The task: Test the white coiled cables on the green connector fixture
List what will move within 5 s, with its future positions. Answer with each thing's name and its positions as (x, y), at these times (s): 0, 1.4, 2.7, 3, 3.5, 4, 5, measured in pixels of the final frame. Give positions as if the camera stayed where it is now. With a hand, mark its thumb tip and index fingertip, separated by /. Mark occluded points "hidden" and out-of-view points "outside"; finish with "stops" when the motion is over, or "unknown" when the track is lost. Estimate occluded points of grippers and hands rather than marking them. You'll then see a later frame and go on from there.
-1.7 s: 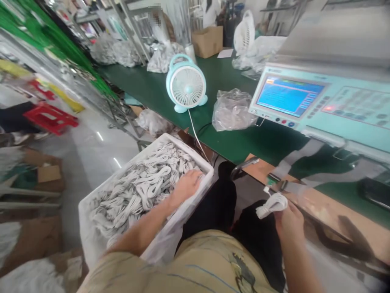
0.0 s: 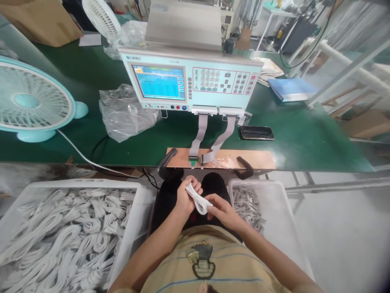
white coiled cable: (198, 199) (196, 201) (201, 183) (200, 183) (200, 183) (201, 182) (201, 185)
left hand: (193, 178)/(194, 181) (197, 186)/(194, 193) (192, 172)/(194, 177) (193, 171)/(195, 178) (192, 170)/(197, 172) (170, 182)/(172, 182) (192, 167)/(195, 175)
right hand: (209, 208)/(204, 203) (199, 193)/(197, 197) (201, 170)/(201, 173) (201, 170)/(201, 173) (201, 171)/(201, 173) (201, 173)/(203, 171) (200, 170)/(200, 173)

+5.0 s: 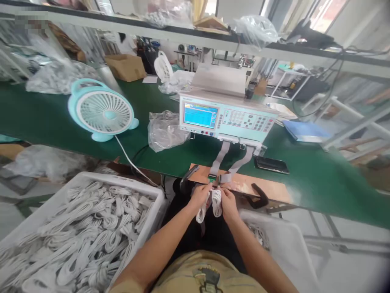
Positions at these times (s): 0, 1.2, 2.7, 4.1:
white coiled cable: (202, 209) (216, 227) (217, 200) (217, 199)
left hand: (212, 184)/(213, 192) (222, 206)/(223, 211) (214, 192)/(214, 196) (211, 189)/(211, 195)
right hand: (218, 187)/(217, 191) (219, 218)/(218, 222) (219, 191)/(216, 193) (218, 187)/(217, 192)

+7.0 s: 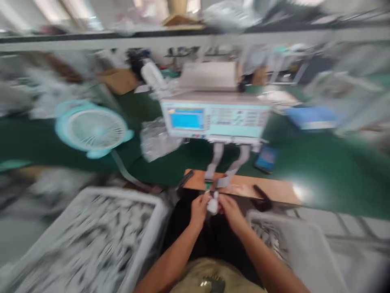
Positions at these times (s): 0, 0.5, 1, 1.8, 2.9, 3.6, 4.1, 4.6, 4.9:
white coiled cable: hidden hidden hidden (212, 225) (210, 236) (211, 250) (215, 231) (215, 210) (213, 208)
left hand: (210, 196)/(211, 202) (119, 228)/(113, 223) unknown

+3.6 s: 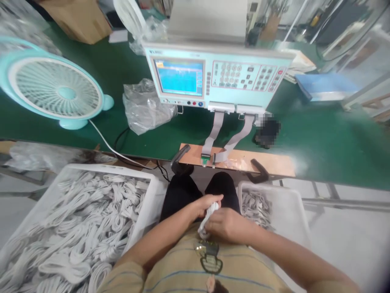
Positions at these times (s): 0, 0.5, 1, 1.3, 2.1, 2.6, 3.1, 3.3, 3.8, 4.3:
white coiled cable: (208, 221) (212, 205) (212, 186) (210, 184) (213, 182) stops
left hand: (225, 195)/(219, 208) (211, 189)/(215, 183) (209, 184)/(220, 181) (206, 177)/(208, 175) (205, 172)/(205, 180) (205, 170)/(207, 177) (204, 169)/(210, 172) (204, 169)/(209, 173) (204, 169)/(209, 172) (157, 169)/(161, 169)
right hand: (210, 233)/(208, 234) (216, 194)/(214, 198) (214, 173)/(212, 177) (214, 172)/(212, 175) (213, 170)/(212, 171) stops

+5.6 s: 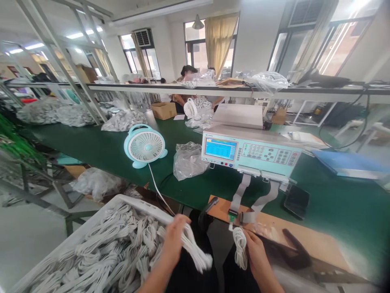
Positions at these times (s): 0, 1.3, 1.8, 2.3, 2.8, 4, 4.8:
white coiled cable: (195, 248) (243, 278) (240, 284) (246, 282) (236, 265) (242, 249) (241, 246)
right hand: (242, 230)/(238, 230) outside/(240, 290) (245, 273)/(241, 279) (244, 262)/(243, 270) (243, 258)/(240, 262) (241, 229)/(239, 235) (241, 230)/(238, 234)

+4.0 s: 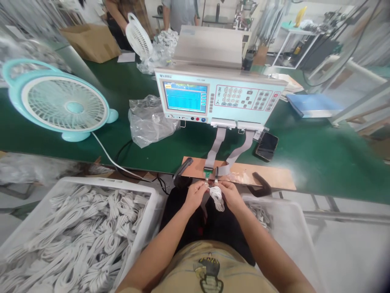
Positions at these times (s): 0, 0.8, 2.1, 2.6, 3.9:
white coiled cable: hidden hidden hidden (200, 209) (209, 232)
left hand: (209, 184)/(209, 192) (208, 183)/(210, 189) (36, 255)/(46, 247) (207, 179)/(210, 187) (215, 212)/(211, 218)
right hand: (216, 183)/(214, 188) (215, 184)/(214, 186) (214, 185)/(212, 185) (216, 181)/(213, 185) (214, 234)/(215, 230)

